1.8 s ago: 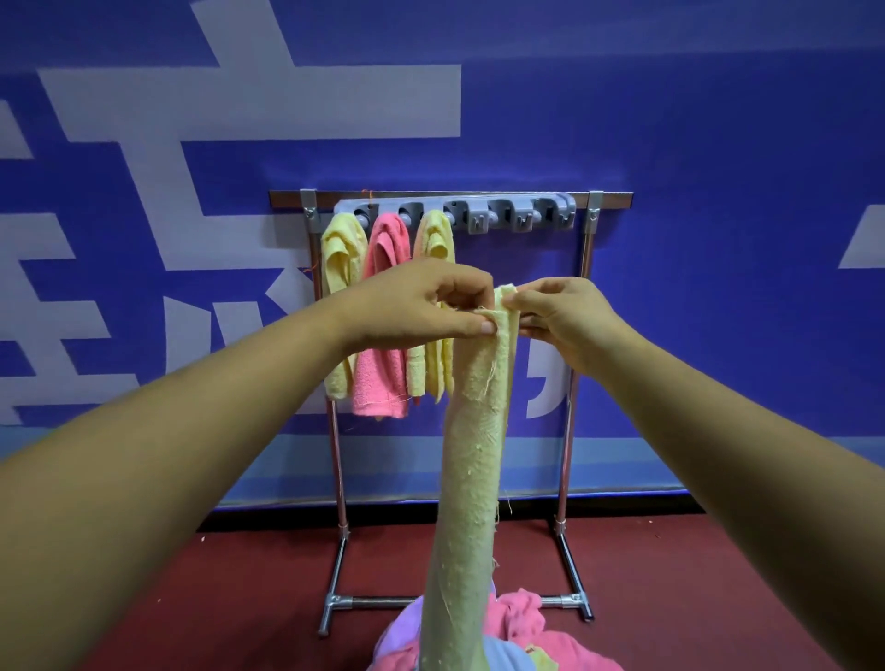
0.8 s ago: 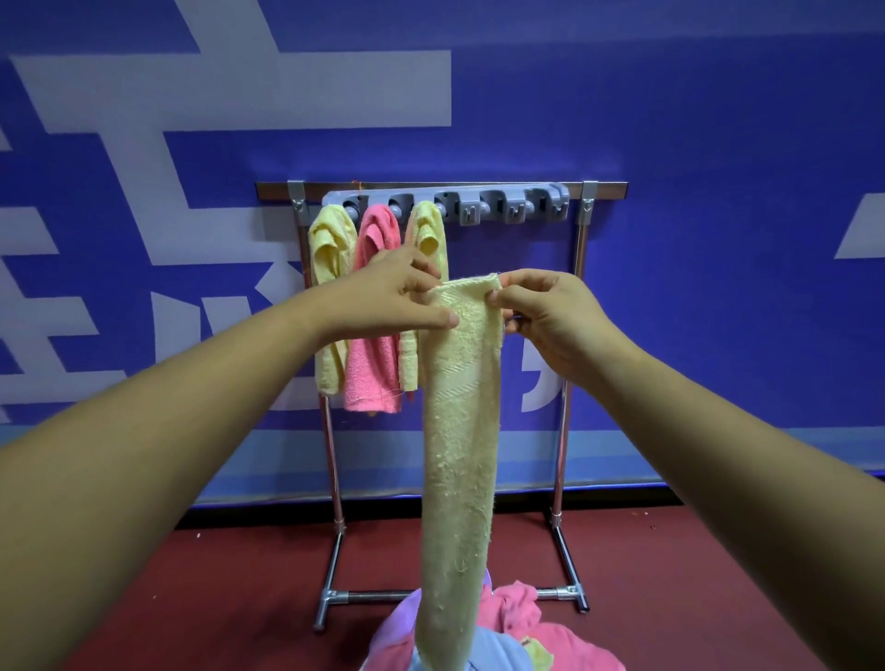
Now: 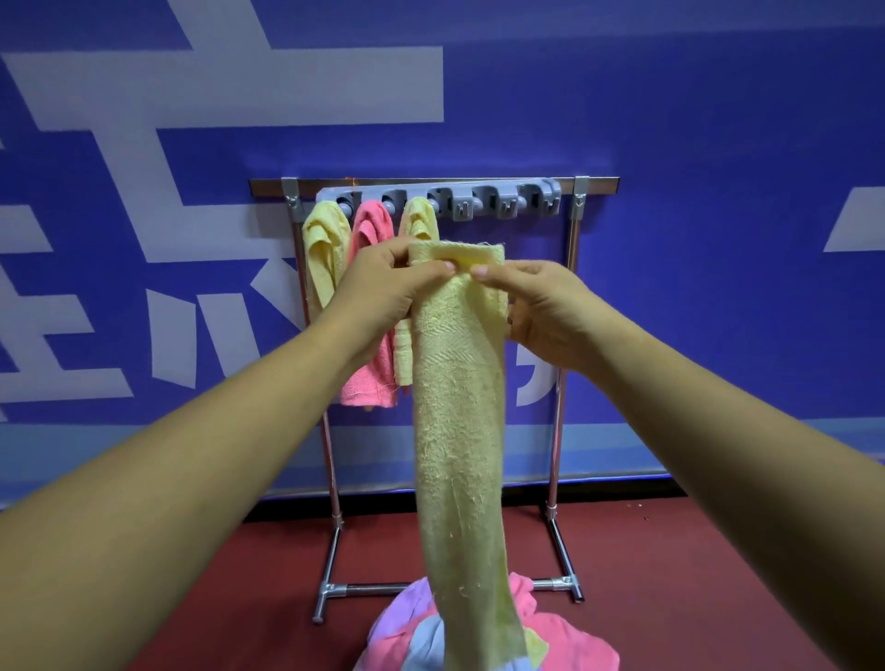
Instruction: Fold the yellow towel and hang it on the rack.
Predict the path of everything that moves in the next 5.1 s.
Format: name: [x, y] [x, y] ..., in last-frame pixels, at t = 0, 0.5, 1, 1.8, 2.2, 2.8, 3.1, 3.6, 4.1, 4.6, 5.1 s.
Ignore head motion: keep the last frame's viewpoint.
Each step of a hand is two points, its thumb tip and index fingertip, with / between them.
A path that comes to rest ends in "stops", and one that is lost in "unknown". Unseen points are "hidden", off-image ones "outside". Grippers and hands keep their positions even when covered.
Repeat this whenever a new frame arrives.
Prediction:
yellow towel: [460, 450] [462, 390] [458, 475] [462, 414] [434, 488] [447, 431] [437, 472] [433, 438] [491, 396] [496, 306] [479, 294]
left hand: [449, 269]/[447, 266] [458, 383]/[457, 368] [441, 323]/[451, 313] [432, 383]/[436, 373] [409, 338]/[419, 329] [406, 354]/[412, 350] [423, 376]/[425, 363] [424, 354]/[444, 350] [462, 286]/[447, 291] [474, 203]/[480, 197] [453, 197]/[446, 192]
right hand: [469, 280]/[460, 285] [477, 239]/[479, 239] [469, 301]/[467, 352] [460, 319]/[457, 322] [445, 373]/[441, 379] [446, 356]/[434, 364] [454, 365]/[450, 373] [432, 339]/[414, 336] [495, 263]/[498, 273] [505, 198]/[513, 198] [496, 193]/[496, 194]

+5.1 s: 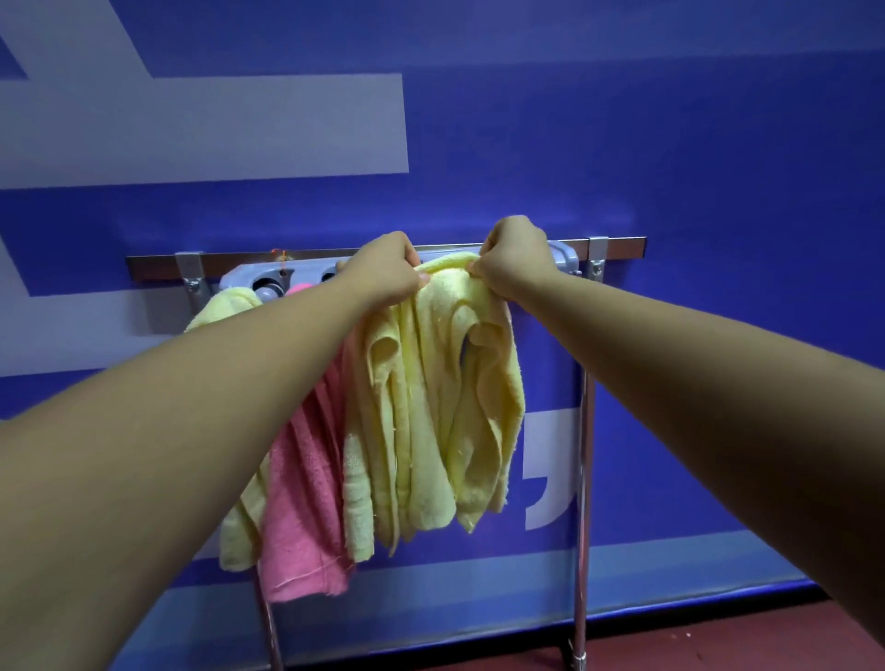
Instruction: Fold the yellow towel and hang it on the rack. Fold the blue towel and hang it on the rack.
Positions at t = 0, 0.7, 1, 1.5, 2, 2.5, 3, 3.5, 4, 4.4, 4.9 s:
yellow towel: [467, 387] [445, 432] stops
left hand: [425, 273]/[416, 266] [421, 362]/[423, 340] [399, 549]/[399, 538] outside outside outside outside outside outside outside outside
right hand: [488, 265]/[488, 266] [505, 342]/[497, 356] [509, 528]/[507, 532] outside outside outside outside outside outside outside outside

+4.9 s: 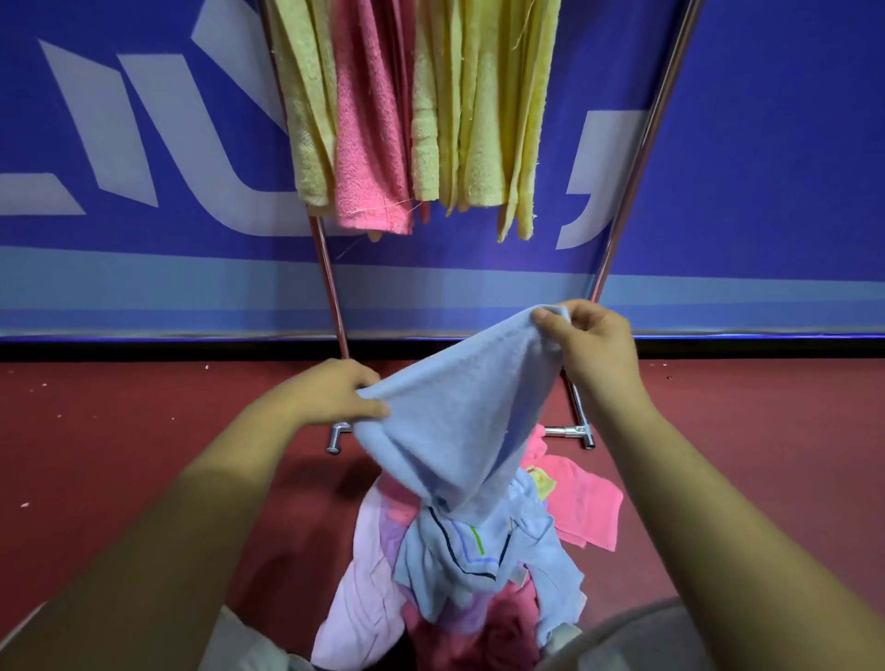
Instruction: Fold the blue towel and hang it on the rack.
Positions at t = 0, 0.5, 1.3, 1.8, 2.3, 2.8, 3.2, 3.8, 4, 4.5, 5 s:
light blue towel with stripes: [466, 422] [445, 423] [448, 426] [470, 405] [527, 431] hidden outside hidden hidden hidden hidden
left hand: [386, 413]/[370, 412] [416, 347]/[418, 317] [444, 355]/[435, 369] [420, 379]/[389, 391] [405, 328]/[400, 333] outside outside outside outside outside outside
right hand: [538, 313]/[545, 334] [513, 334]/[519, 342] [488, 352]/[472, 352] [498, 327]/[502, 340] [533, 330]/[538, 330] outside outside outside outside outside outside

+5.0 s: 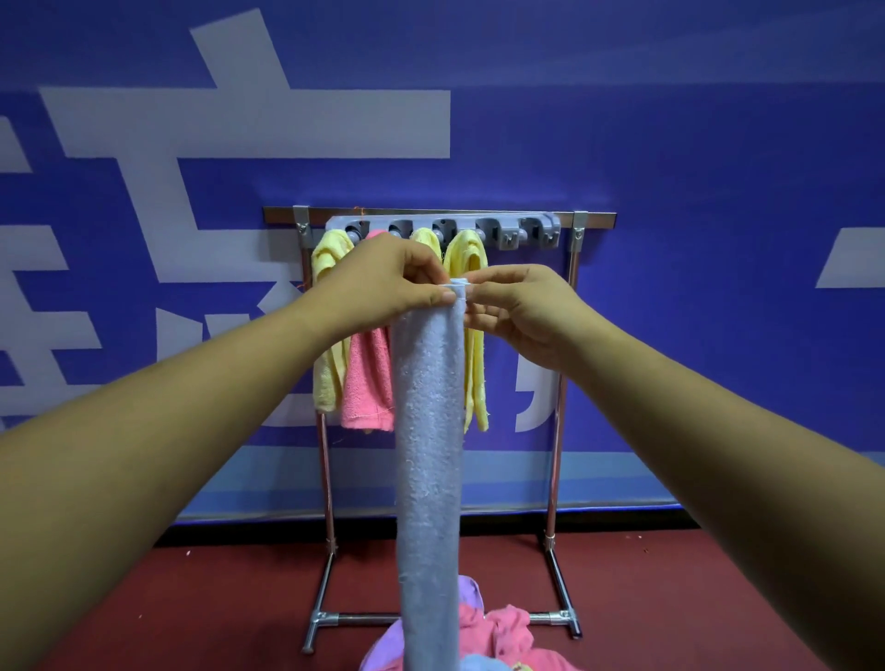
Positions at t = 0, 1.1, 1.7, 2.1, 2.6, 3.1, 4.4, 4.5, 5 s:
light blue towel with stripes: [430, 470] [457, 462] [450, 450] [438, 442] [462, 469] [453, 456] [460, 436] [467, 429] [439, 464]
left hand: [458, 293]/[454, 291] [441, 288]/[442, 291] [454, 280]/[449, 275] [430, 279]/[437, 282] [455, 377]/[458, 370] [431, 310]/[433, 303] [427, 372]/[435, 369] [427, 362]/[435, 354] [427, 367]/[434, 357]
right hand: [460, 294]/[456, 287] [492, 282]/[484, 285] [466, 310]/[453, 313] [457, 307]/[454, 302] [485, 284]/[484, 290] [461, 382]/[459, 380] [457, 357]/[457, 356] [467, 346]/[462, 349] [467, 368]/[466, 365]

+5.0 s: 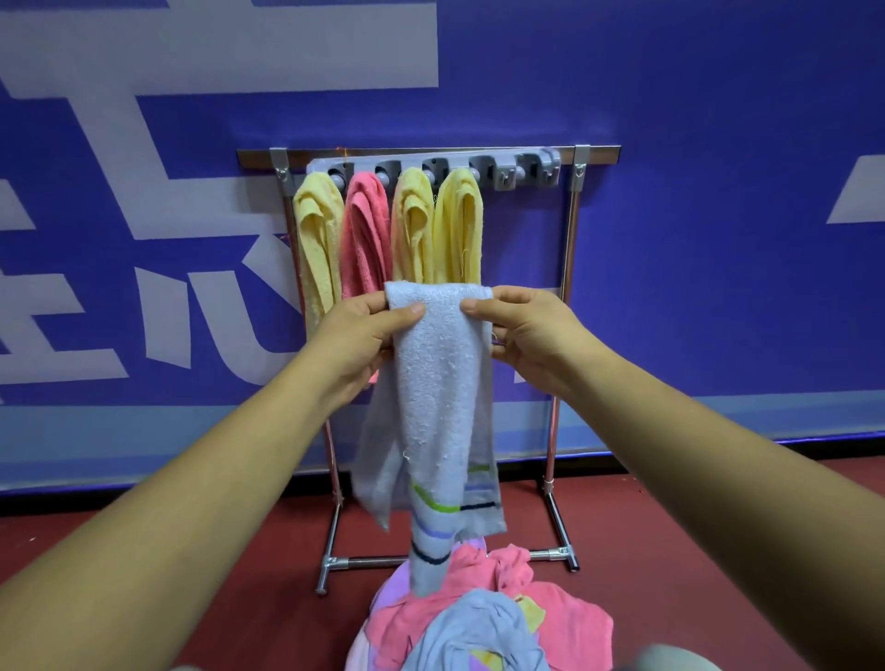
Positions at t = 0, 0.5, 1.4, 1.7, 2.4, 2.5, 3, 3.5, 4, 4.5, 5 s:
light blue towel with stripes: [438, 415] [446, 402] [521, 265] [523, 242] [505, 253] [502, 253] [491, 314] stops
plain light blue towel: [474, 632] [474, 632] [474, 632] [474, 632] [474, 632] [474, 632] [474, 632] [474, 632] outside outside [477, 586]
left hand: [422, 311]/[428, 302] [461, 312]/[484, 302] [530, 194]/[520, 198] [511, 170]/[510, 161] [500, 174]/[503, 159] [507, 180]/[509, 169] [489, 288]/[486, 280] [433, 494]/[431, 495] [424, 607]/[418, 618] [435, 670]/outside [429, 516]/[435, 511]
right hand: [464, 311]/[463, 308] [478, 261]/[456, 270] [547, 178]/[554, 191] [540, 161]/[551, 167] [538, 168]/[526, 173] [536, 189]/[524, 196] [537, 286]/[534, 294] [492, 488]/[499, 493] [476, 610]/[482, 597] [465, 655]/[460, 652] [460, 526]/[461, 529]

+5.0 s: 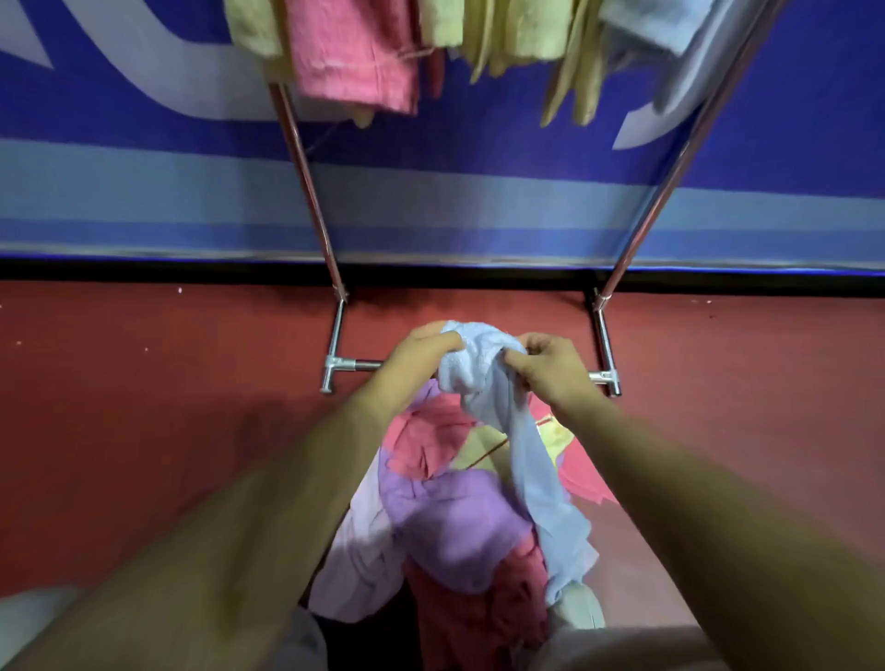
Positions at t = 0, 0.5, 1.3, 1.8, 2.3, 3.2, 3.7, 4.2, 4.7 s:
plain light blue towel: [505, 408] [499, 490] [496, 475] [488, 577] [455, 610] [456, 477] [441, 547] [394, 559] [429, 511]
left hand: [464, 348]/[473, 342] [436, 327]/[445, 319] [461, 296]/[449, 202] [470, 302]/[452, 224] [455, 281]/[436, 317] [414, 329]/[418, 321] [425, 333]/[418, 339] [432, 293]/[412, 317] [390, 329]/[358, 331]
right hand: [505, 360]/[508, 366] [529, 334]/[535, 342] [495, 314]/[491, 332] [544, 271]/[540, 307] [530, 266]/[525, 264] [628, 247]/[621, 252] [549, 267]/[558, 259] [470, 337]/[478, 348] [521, 285]/[545, 296]

